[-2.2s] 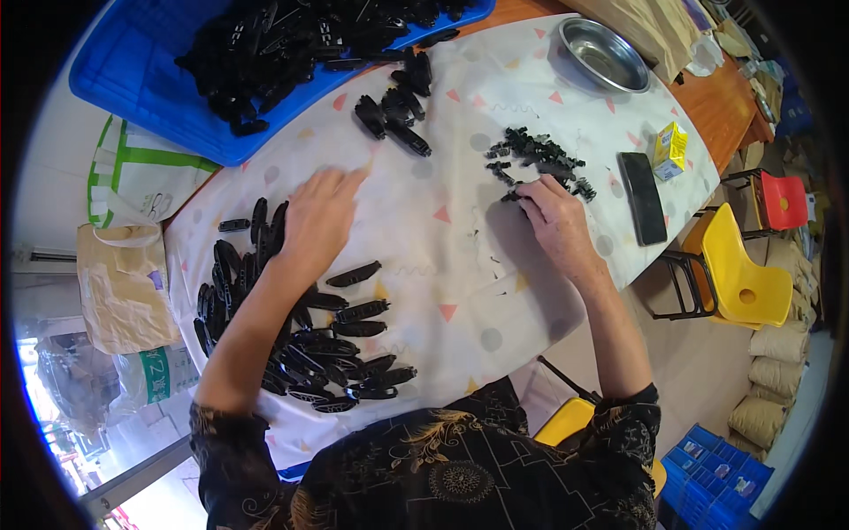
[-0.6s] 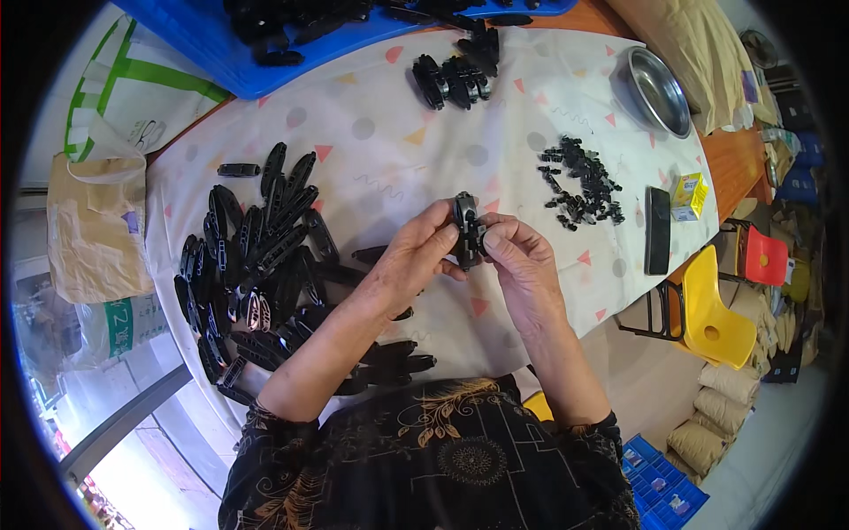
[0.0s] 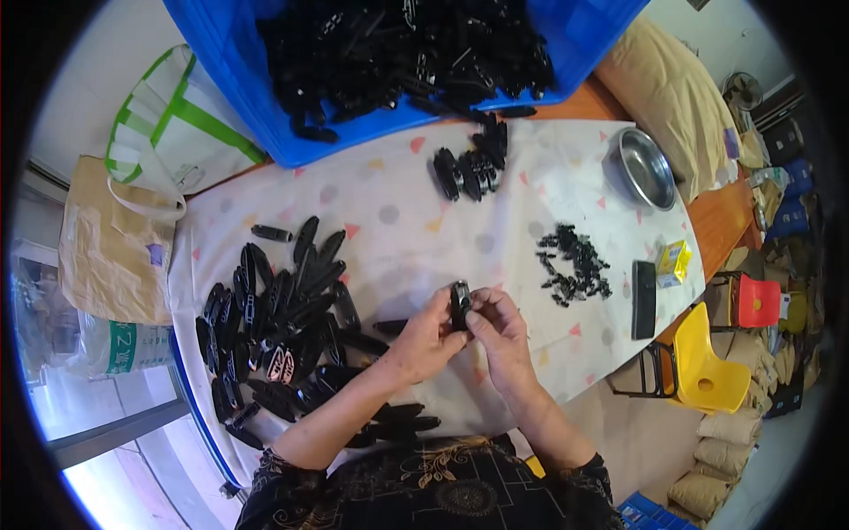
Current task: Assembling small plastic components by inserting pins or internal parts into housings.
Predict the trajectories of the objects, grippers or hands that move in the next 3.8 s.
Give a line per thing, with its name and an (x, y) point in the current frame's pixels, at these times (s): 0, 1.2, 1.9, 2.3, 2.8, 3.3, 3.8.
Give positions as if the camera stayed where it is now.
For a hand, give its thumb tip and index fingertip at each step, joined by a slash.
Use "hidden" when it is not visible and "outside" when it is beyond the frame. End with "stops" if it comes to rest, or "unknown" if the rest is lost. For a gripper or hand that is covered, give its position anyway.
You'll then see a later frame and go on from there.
black oblong plastic housing: (459, 306) (402, 312) stops
black oblong plastic housing: (446, 174) (439, 171) (487, 293) (490, 301) (492, 298) (488, 308) (435, 268)
small black plastic insert: hidden (559, 302) (545, 309) (518, 318) hidden hidden hidden
left hand: (460, 336)/(464, 289) (429, 172)/(451, 164) (494, 301)/(499, 289) (490, 306)/(504, 293) (489, 323)/(503, 285) (481, 329)/(496, 281) (440, 172)/(459, 160)
right hand: (471, 316)/(473, 295) (563, 305)/(565, 296) (557, 309)/(552, 296) (524, 316)/(525, 318) (506, 310)/(509, 299) (494, 317)/(497, 299) (541, 293)/(550, 286)

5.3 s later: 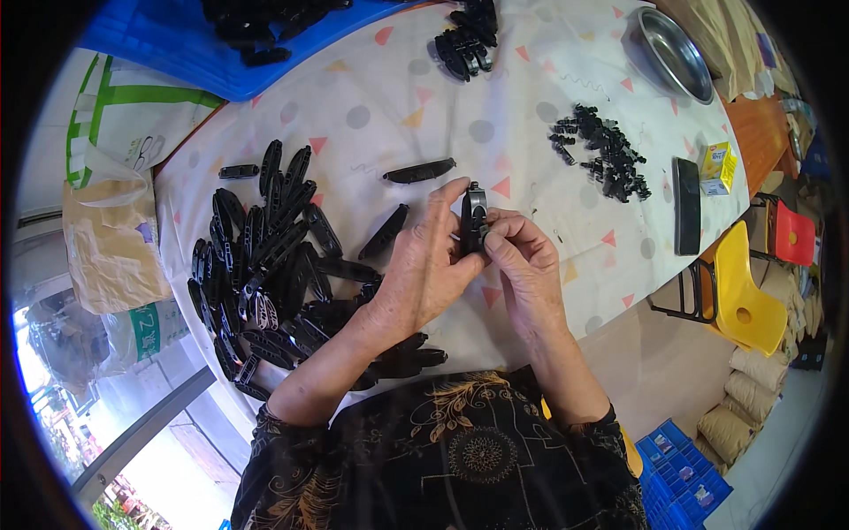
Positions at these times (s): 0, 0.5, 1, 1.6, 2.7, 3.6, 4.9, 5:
black oblong plastic housing: (474, 220) (478, 237) (469, 249) (485, 212) (456, 221) stops
black oblong plastic housing: (451, 56) (451, 56) (451, 56) (451, 56) (472, 96) (510, 218) (497, 219) (491, 220)
small black plastic insert: hidden hidden hidden hidden (549, 193) (526, 223) hidden hidden
left hand: (471, 255)/(458, 180) (475, 268)/(481, 203) (476, 275)/(477, 218) (478, 248)/(487, 178) (469, 120)/(451, 103) (505, 225)/(504, 188) (480, 245)/(505, 185) (469, 245)/(502, 191)
right hand: (494, 234)/(494, 230) (502, 265)/(497, 255) (495, 261)/(491, 249) (480, 232)/(478, 193) (556, 207)/(570, 204) (528, 238)/(543, 235) (524, 216)/(526, 194) (539, 204)/(544, 182)

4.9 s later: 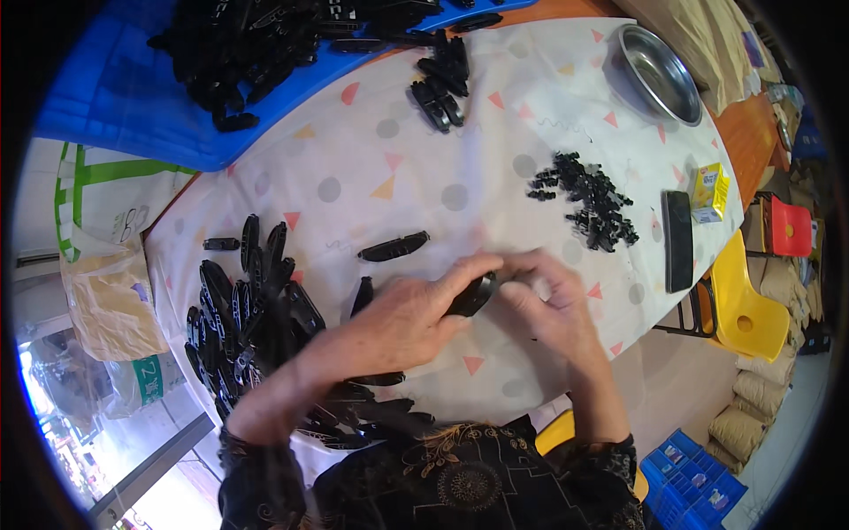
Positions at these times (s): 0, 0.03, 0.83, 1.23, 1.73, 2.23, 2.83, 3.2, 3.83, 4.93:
black oblong plastic housing: (472, 294) (467, 296) (397, 270) stops
black oblong plastic housing: (428, 106) (428, 106) (426, 132) (471, 236) (489, 258) (490, 259) (489, 252) (421, 232) stops
black oblong plastic housing: (446, 102) (446, 102) (446, 102) (446, 102) (446, 102) (446, 102) (446, 102) (451, 105) (448, 175) (463, 249)
small black plastic insert: hidden hidden (532, 235) (526, 263) (495, 267) hidden hidden hidden hidden hidden
small black plastic insert: hidden hidden hidden hidden hidden hidden hidden hidden (534, 185) (500, 245)
left hand: (458, 317)/(481, 254) (447, 317)/(478, 261) (399, 135)/(403, 119) (479, 271)/(465, 218) (488, 283)/(468, 228) (485, 290)/(478, 231) (477, 280)/(488, 220) (437, 120)/(460, 96) (451, 181)/(445, 162) (468, 276)/(446, 208)
right hand: (502, 284)/(504, 260) (518, 268)/(523, 245) (548, 233)/(542, 230) (536, 266)/(531, 257) (502, 273)/(504, 279) (491, 273)/(492, 240) (494, 270)/(491, 258) (538, 192)/(544, 182) (548, 195)/(551, 182) (510, 244)/(509, 245)

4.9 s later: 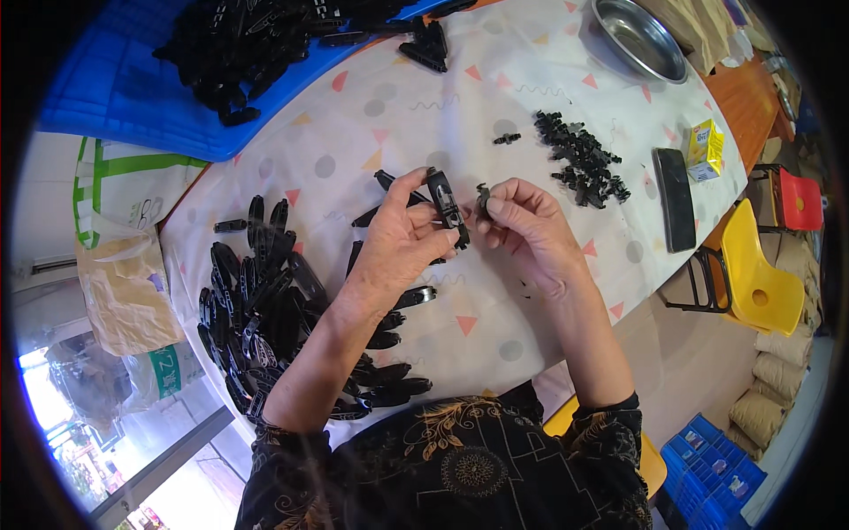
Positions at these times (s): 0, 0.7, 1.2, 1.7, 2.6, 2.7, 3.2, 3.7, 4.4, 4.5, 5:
black oblong plastic housing: (447, 208) (451, 216) (452, 215) (459, 197) (419, 200) stops
black oblong plastic housing: (422, 57) (422, 57) (422, 57) (422, 57) (436, 65) (433, 67) (438, 150) (468, 209) (473, 200) stops
small black plastic insert: (507, 138) (507, 138) (507, 138) (507, 138) (506, 168) (509, 174) (505, 202) (493, 221) (487, 211) (486, 210) hidden
left hand: (454, 234)/(431, 174) (451, 248)/(440, 184) (461, 251)/(450, 190) (462, 240)/(455, 175) (416, 72)/(425, 52) (414, 75)/(422, 57) (447, 167)/(449, 150) (458, 221)/(471, 192) (464, 224)/(464, 178) (465, 226)/(464, 179) (482, 238)/(468, 170)
right hand: (492, 200)/(492, 202) (488, 245)/(479, 237) (476, 229)/(473, 203) (461, 216)/(458, 189) (515, 158)/(511, 151) (522, 165)/(517, 158) (518, 200)/(513, 191) (505, 212)/(505, 221) (499, 205)/(494, 215) (498, 206)/(492, 214) (478, 219)/(476, 190)

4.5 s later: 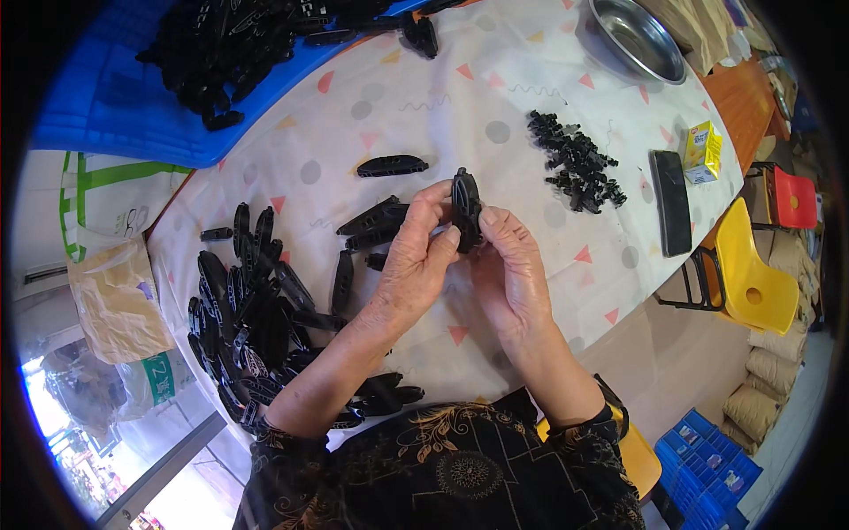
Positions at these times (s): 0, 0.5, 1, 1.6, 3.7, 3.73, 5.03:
black oblong plastic housing: (466, 209) (471, 212) (434, 238) stops
black oblong plastic housing: (411, 32) (411, 32) (411, 32) (414, 46) (475, 237) (474, 239) (465, 265)
small black plastic insert: hidden hidden hidden (547, 198) (509, 222) (509, 223) (468, 266)
left hand: (457, 234)/(456, 185) (475, 246)/(460, 176) (453, 226)/(478, 193) (389, 51)/(403, 42) (463, 220)/(477, 194) (461, 221)/(476, 195) (465, 289)/(475, 233)
right hand: (492, 215)/(485, 223) (471, 228)/(469, 197) (570, 204)/(583, 193) (553, 215)/(558, 205) (518, 239)/(524, 235) (518, 239)/(523, 235) (485, 260)/(488, 235)

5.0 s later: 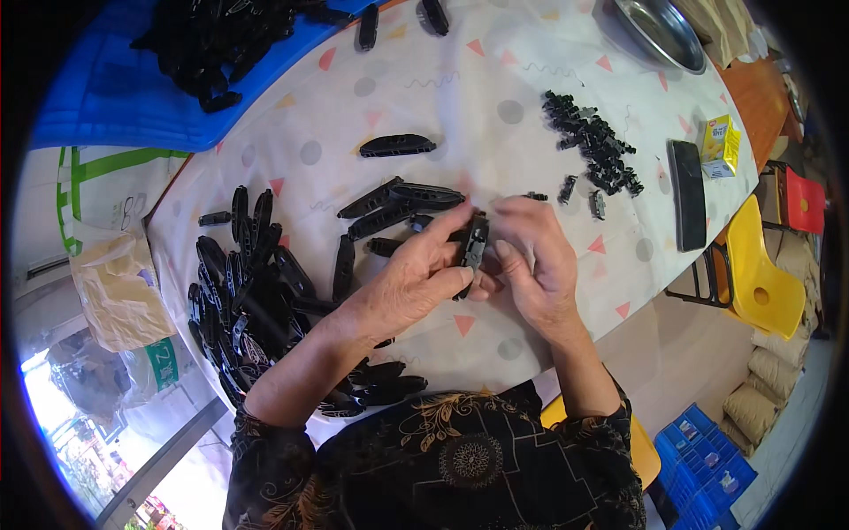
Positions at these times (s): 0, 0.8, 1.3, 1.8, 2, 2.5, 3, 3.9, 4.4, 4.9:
black oblong plastic housing: (472, 252) (439, 298) (364, 260) stops
black oblong plastic housing: (367, 28) (367, 28) (402, 67) (443, 121) (464, 196) (467, 232) (469, 228) (466, 214) (446, 247) (428, 276)
small black plastic insert: (535, 197) (526, 200) (520, 204) (517, 208) (510, 221) (505, 235) (490, 243) hidden hidden hidden
small black plastic insert: (566, 189) (566, 189) (566, 189) (566, 189) (566, 189) (566, 189) (566, 189) (566, 189) (566, 189) (546, 195)
left hand: (472, 277)/(483, 217) (407, 321)/(455, 268) (380, 40)/(375, 20) (435, 145)/(427, 129) (452, 209)/(453, 184) (455, 239)/(472, 214) (455, 241)/(468, 210) (479, 254)/(465, 174) (458, 265)/(491, 221) (442, 21)/(422, 7)
right hand: (494, 246)/(497, 220) (535, 227)/(542, 196) (520, 190)/(526, 179) (528, 206)/(525, 186) (522, 223)/(521, 196) (515, 235)/(518, 226) (500, 239)/(499, 246) (474, 233)/(472, 194) (550, 231)/(566, 225) (550, 202)/(556, 193)

